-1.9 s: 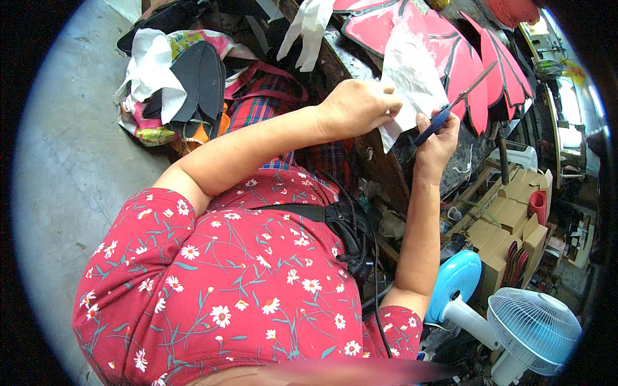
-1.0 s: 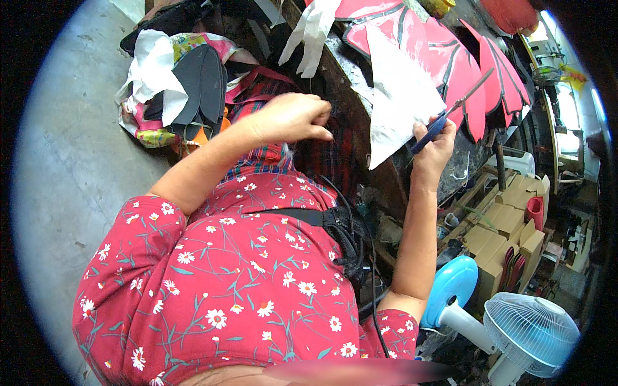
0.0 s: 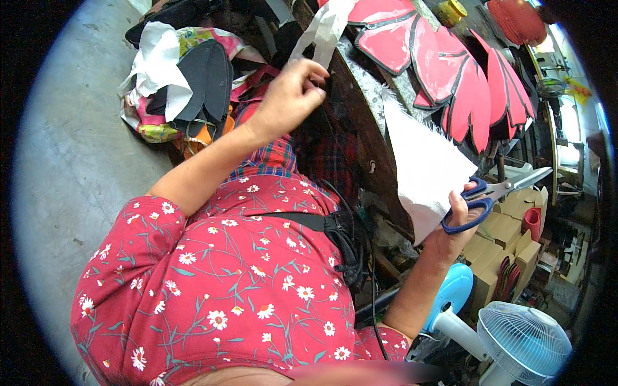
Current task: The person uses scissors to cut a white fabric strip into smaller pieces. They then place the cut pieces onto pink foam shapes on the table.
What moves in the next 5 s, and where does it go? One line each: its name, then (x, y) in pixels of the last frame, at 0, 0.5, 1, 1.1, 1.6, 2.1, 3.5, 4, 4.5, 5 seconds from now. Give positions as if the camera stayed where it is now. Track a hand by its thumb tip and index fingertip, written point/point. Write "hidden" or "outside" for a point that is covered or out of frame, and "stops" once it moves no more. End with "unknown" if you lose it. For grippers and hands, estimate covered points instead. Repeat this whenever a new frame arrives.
blue-handled scissors: (498, 190) (482, 172) (397, 182) (394, 179) (391, 175) (388, 178) (387, 175) (389, 173) (391, 171) (400, 162)
triangular white fabric piece: (427, 169) (401, 154) (389, 89) (393, 91) (406, 99) (398, 90) (393, 76) (398, 74) (404, 80) (417, 86)
left hand: (328, 93)/(331, 78) (389, 155)/(415, 128) (381, 119)/(404, 62) (380, 123)/(404, 65) (379, 144)/(408, 65) (379, 122)/(398, 53) (384, 128)/(399, 57) (385, 120)/(397, 52) (388, 120)/(397, 54) (397, 126)/(410, 60)
right hand: (453, 194)/(469, 180) (428, 175)/(444, 165) (380, 223)/(384, 211) (375, 222)/(380, 213) (376, 220)/(374, 213) (379, 220)/(373, 218) (388, 218)/(368, 210) (389, 214)/(370, 208) (391, 211)/(372, 207) (401, 196)/(377, 193)

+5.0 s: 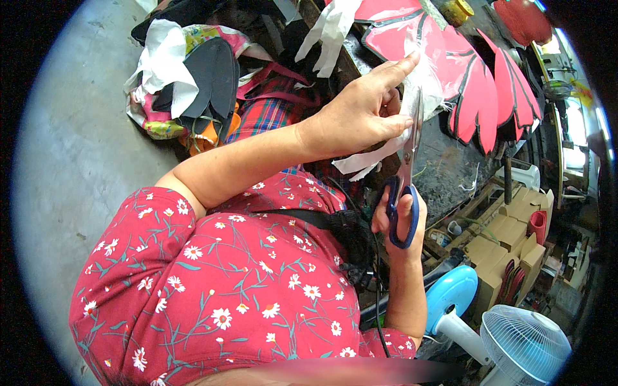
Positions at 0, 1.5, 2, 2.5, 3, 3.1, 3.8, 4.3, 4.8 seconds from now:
blue-handled scissors: (408, 161) (429, 127) (464, 153) (464, 167) (473, 168) (474, 168) (417, 178) (404, 186) (405, 184)
triangular white fabric piece: (425, 85) (438, 87) (426, 92) (426, 92) (433, 67) (418, 78) (401, 95) (418, 99) (432, 98)
white fabric strip: hidden (384, 109) (298, 78) (334, 12) hidden hidden hidden hidden hidden
left hand: (404, 124)/(417, 58) (416, 64)/(414, 35) (403, 19)/(407, 3) (423, 49)/(430, 26) (429, 93)/(443, 78) (422, 77)/(432, 59) (386, 94)/(409, 83) (398, 128)/(427, 74) (399, 145)/(436, 70)
right hand: (407, 196)/(384, 193) (415, 153)/(415, 158) (442, 178)/(439, 175) (441, 187)/(440, 173) (460, 190)/(446, 173) (459, 191)/(446, 173) (401, 208)/(405, 202) (385, 222)/(387, 218) (395, 223)/(384, 218)

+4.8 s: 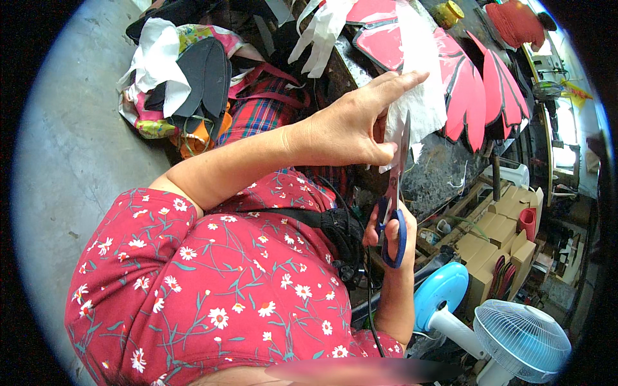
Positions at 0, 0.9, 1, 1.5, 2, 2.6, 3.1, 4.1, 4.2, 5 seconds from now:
blue-handled scissors: (395, 180) (394, 181) (393, 181) (395, 175) (406, 171) (416, 160) (420, 154) (414, 149) (411, 151) (409, 189)
triangular white fabric piece: (421, 96) (412, 89) (408, 87) (414, 87) (419, 88) (428, 93) (425, 97) (418, 112) (418, 111) (413, 106)
white fabric strip: hidden hidden hidden hidden hidden hidden hidden (349, 110) (345, 110) (345, 15)
left hand: (389, 142)/(426, 70) (392, 136)/(417, 71) (395, 122)/(411, 62) (399, 133)/(420, 73) (402, 133)/(422, 73) (414, 130)/(430, 68) (421, 132)/(437, 70) (365, 92)/(402, 94) (359, 94)/(397, 95) outside
right hand: (385, 219)/(375, 214) (388, 216)/(373, 215) (386, 215)/(373, 214) (392, 212)/(376, 211) (402, 204)/(385, 203) (407, 185)/(394, 189) (416, 177)/(397, 181) (400, 176)/(401, 180) (397, 177)/(398, 183) (400, 224)/(401, 221)

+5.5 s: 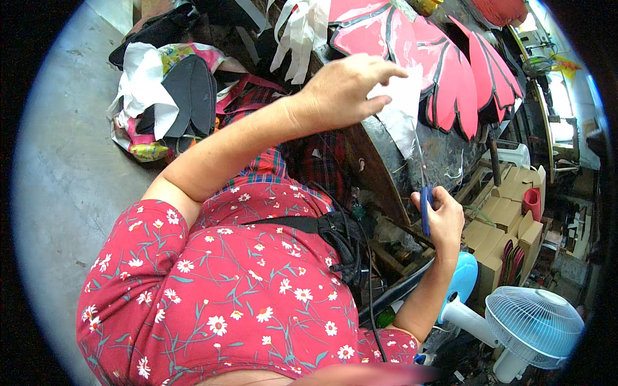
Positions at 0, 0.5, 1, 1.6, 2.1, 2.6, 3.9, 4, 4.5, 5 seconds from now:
blue-handled scissors: (424, 174) (397, 187) (395, 183) (385, 175) (387, 171) (393, 167) (416, 147) (416, 143) (409, 147) (382, 169)
triangular white fabric piece: (401, 106) (377, 110) (387, 92) (390, 88) (389, 91) (400, 102) (416, 107) (415, 107) (426, 116) (426, 116)
white fabric strip: hidden hidden hidden hidden hidden hidden hidden hidden (352, 110) (322, 96)
left hand: (389, 99)/(405, 74) (377, 103)/(380, 75) (378, 106)/(393, 63) (379, 124)/(392, 57) (384, 124)/(390, 65) (391, 130)/(400, 74) (408, 135)/(415, 77) (407, 131)/(415, 73) (389, 82)/(392, 58) (361, 59)/(364, 40)
right hand: (414, 196)/(431, 204) (387, 220)/(407, 214) (382, 222)/(381, 212) (382, 211)/(369, 210) (380, 204)/(371, 209) (389, 197)/(375, 203) (418, 166)/(397, 177) (422, 162)/(400, 174) (412, 174)/(391, 178) (378, 194)/(377, 206)

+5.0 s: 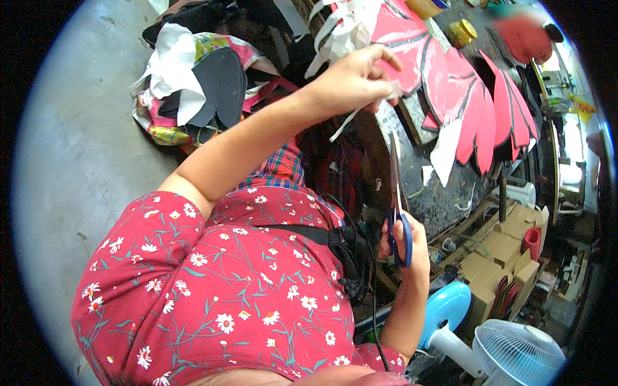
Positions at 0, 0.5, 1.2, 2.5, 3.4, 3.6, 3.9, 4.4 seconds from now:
blue-handled scissors: (397, 195) (452, 217) (479, 198) (413, 187) (410, 200) (407, 199) (413, 193) (422, 182)
triangular white fabric piece: (445, 150) (445, 150) (461, 139) (414, 100) (427, 140) (416, 138) (420, 145) (426, 145)
white fabric strip: (352, 116) (345, 58) hidden hidden hidden hidden hidden hidden
left hand: (395, 86)/(400, 67) (404, 19)/outside (448, 124)/(449, 122) (408, 129)/(424, 86) (413, 164)/(435, 119) (416, 150)/(427, 107) (421, 162)/(432, 111) (420, 164)/(431, 110)
right hand: (390, 218)/(387, 229) (436, 232)/(433, 239) (465, 209)/(453, 204) (403, 222)/(392, 213) (405, 223)/(390, 229) (402, 221)/(388, 229) (414, 217)/(391, 222) (426, 202)/(395, 208)

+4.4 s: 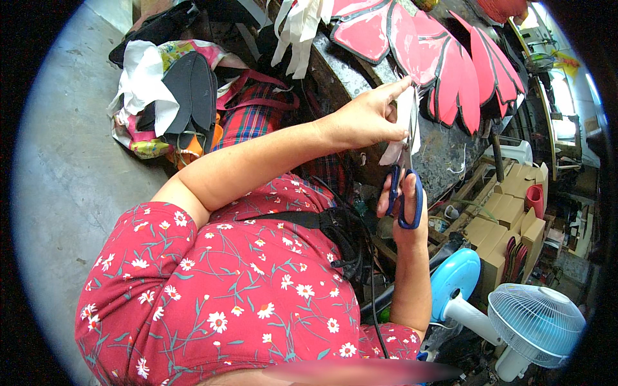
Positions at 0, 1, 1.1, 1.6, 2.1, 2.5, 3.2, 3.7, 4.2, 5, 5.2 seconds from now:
blue-handled scissors: (408, 152) (477, 164) (476, 163) (481, 171) (480, 172) (474, 171) (477, 177) (474, 157) stops
triangular white fabric piece: (407, 114) outside outside outside outside hidden hidden hidden hidden hidden hidden
pink foam wing shape: (374, 27) (374, 27) (374, 27) (374, 27) (374, 27) (374, 27) (374, 36) (380, 41) (383, 37) (411, 38) (415, 38)
pink foam wing shape: (453, 75) (453, 75) (453, 75) (453, 75) (453, 75) (453, 75) (453, 75) (453, 75) (453, 75) (467, 69) (466, 57)
left hand: (404, 134)/(407, 78) outside outside unknown
right hand: (414, 172)/(385, 183) (463, 183)/(448, 170) (465, 184)/(448, 170) (469, 191)/(451, 176) (469, 194)/(450, 178) (466, 186)/(447, 175) (467, 184)/(469, 202) (467, 162)/(475, 166) (408, 167)/(416, 149) (439, 102)/(441, 64) (441, 79)/(440, 51)

